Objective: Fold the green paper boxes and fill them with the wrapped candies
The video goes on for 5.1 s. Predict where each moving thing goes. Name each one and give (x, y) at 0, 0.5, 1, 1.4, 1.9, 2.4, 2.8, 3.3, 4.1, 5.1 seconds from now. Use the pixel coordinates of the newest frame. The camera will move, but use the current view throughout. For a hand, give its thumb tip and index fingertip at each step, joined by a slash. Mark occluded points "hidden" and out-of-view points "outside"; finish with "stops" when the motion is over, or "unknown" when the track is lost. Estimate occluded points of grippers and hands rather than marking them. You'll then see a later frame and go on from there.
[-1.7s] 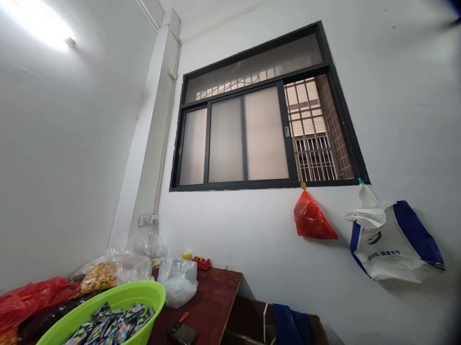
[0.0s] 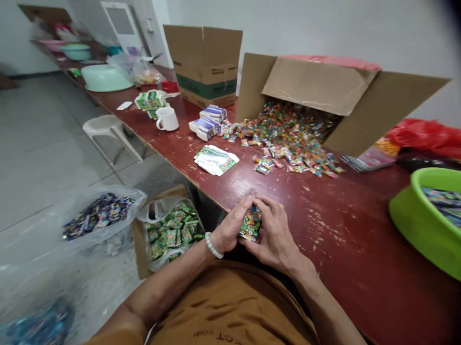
green paper box: (251, 222) (226, 227) hidden hidden hidden hidden hidden hidden hidden hidden
green paper box: (218, 159) (218, 159) (218, 159) (218, 159) (223, 156) (233, 162) (267, 205) (268, 205) (268, 206) (260, 210)
left hand: (255, 198)/(263, 200) (226, 206)/(230, 208) (176, 201)/(172, 198) (223, 167)/(217, 160) (224, 167)/(219, 161) (229, 166)/(224, 164) (268, 213)/(273, 221) (276, 220)/(275, 226) (265, 200)/(260, 191) (261, 188)/(271, 197)
right hand: (250, 234)/(251, 201) (221, 245)/(224, 205) (232, 227)/(229, 211) (237, 225)/(230, 216) (237, 223)/(232, 216) (246, 212)/(245, 202) (271, 191)/(267, 187) (272, 205)/(271, 183) (274, 197)/(271, 192) (267, 198)/(266, 202)

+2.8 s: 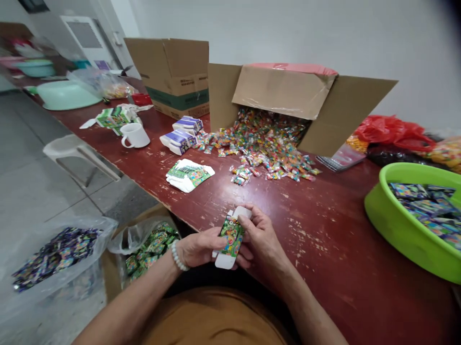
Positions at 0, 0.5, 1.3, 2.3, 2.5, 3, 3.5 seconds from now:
green paper box: (230, 237) (229, 239) (234, 235) (227, 241) (228, 239) (222, 234) (208, 219)
left hand: (229, 249)/(241, 252) (240, 255)/(244, 257) (233, 226)/(230, 214) (229, 212)/(244, 217) (228, 210)/(249, 224) (226, 208)/(237, 208) (216, 217)/(211, 205)
right hand: (239, 215)/(237, 208) (235, 237)/(239, 205) (242, 221)/(241, 213) (236, 223)/(236, 225) (234, 217)/(234, 220) (232, 221)/(227, 219) (232, 186)/(231, 181)

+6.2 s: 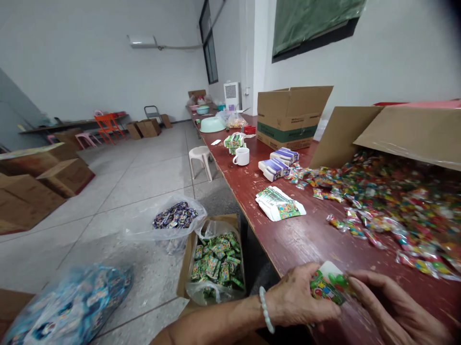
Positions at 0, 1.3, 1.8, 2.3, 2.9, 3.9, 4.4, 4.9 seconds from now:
green paper box: (328, 287) (328, 306) (330, 311) (318, 295) (319, 295) hidden hidden hidden
green paper box: (281, 203) (281, 203) (281, 203) (281, 203) (281, 203) (288, 200) (346, 291) (353, 303)
left hand: (346, 320)/(340, 295) (329, 270)/(347, 288) (339, 267)/(361, 284) (326, 261)/(343, 268) (321, 256)/(341, 273) (292, 210)/(286, 201) (367, 312)/(369, 306) outside/(398, 338)
right hand: (351, 287)/(353, 278) (351, 290)/(348, 278) (343, 301)/(337, 292) (319, 304)/(325, 277) (315, 309)/(318, 267) (399, 276)/(397, 263) (366, 273)/(355, 263) (361, 296)/(359, 254)

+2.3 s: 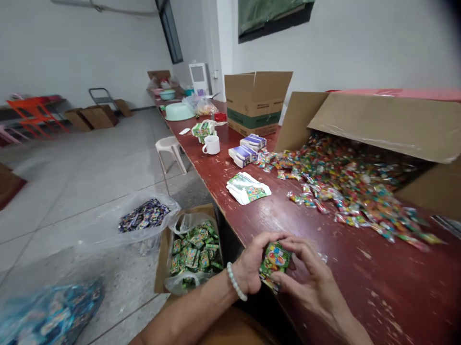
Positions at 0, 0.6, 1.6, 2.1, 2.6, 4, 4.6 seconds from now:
green paper box: (250, 188) (250, 188) (256, 185) (300, 255) (304, 265) (299, 262) (285, 258)
left hand: (280, 234)/(293, 237) (276, 230)/(292, 241) (257, 194)/(253, 186) (306, 268)/(310, 263) (318, 295)/(327, 281) (296, 241)/(296, 242) (286, 228)/(299, 238)
right hand: (275, 271)/(280, 248) (273, 276)/(274, 240) (332, 234)/(332, 224) (309, 237)/(303, 230) (302, 257)/(304, 223) (308, 241)/(309, 249) (299, 245)/(292, 245)

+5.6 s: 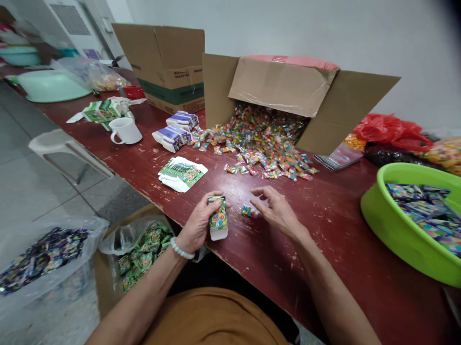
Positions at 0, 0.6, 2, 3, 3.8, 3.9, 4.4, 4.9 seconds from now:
green paper box: (218, 216) (212, 210) (227, 234) (219, 230) hidden hidden hidden hidden
green paper box: (184, 172) (184, 172) (184, 172) (184, 172) (184, 172) (184, 172) (187, 173) (223, 227)
wrapped candy: (249, 212) (231, 212) hidden hidden hidden hidden hidden hidden
left hand: (225, 202)/(221, 195) (211, 204)/(204, 199) (231, 215)/(238, 224) (221, 205)/(227, 209) (173, 197)/(166, 184) (187, 185)/(177, 173) (195, 182)/(185, 176) (230, 235)/(237, 232)
right hand: (250, 202)/(248, 197) (236, 211)/(238, 212) (230, 217)/(228, 210) (215, 256)/(217, 212) (223, 226)/(224, 203) (224, 226)/(223, 204) (226, 225)/(224, 205) (234, 207)/(232, 202)

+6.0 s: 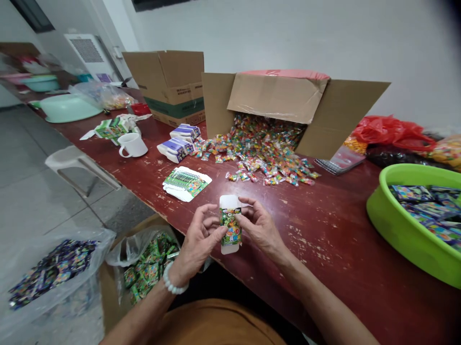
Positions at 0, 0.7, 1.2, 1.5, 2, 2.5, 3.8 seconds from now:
green paper box: (230, 227) (223, 242) (221, 243) (227, 240) (220, 237) (219, 235) (190, 227)
left hand: (228, 226)/(220, 206) (225, 220)/(221, 218) (223, 213)/(235, 213) (224, 212)/(239, 210) (223, 212)/(238, 213) (221, 210)/(238, 212) (198, 229)/(191, 223)
right hand: (235, 215)/(238, 202) (230, 222)/(230, 219) (229, 221)/(232, 224) (233, 220)/(236, 224) (228, 220)/(230, 225) (229, 222)/(227, 226) (220, 207)/(218, 206)

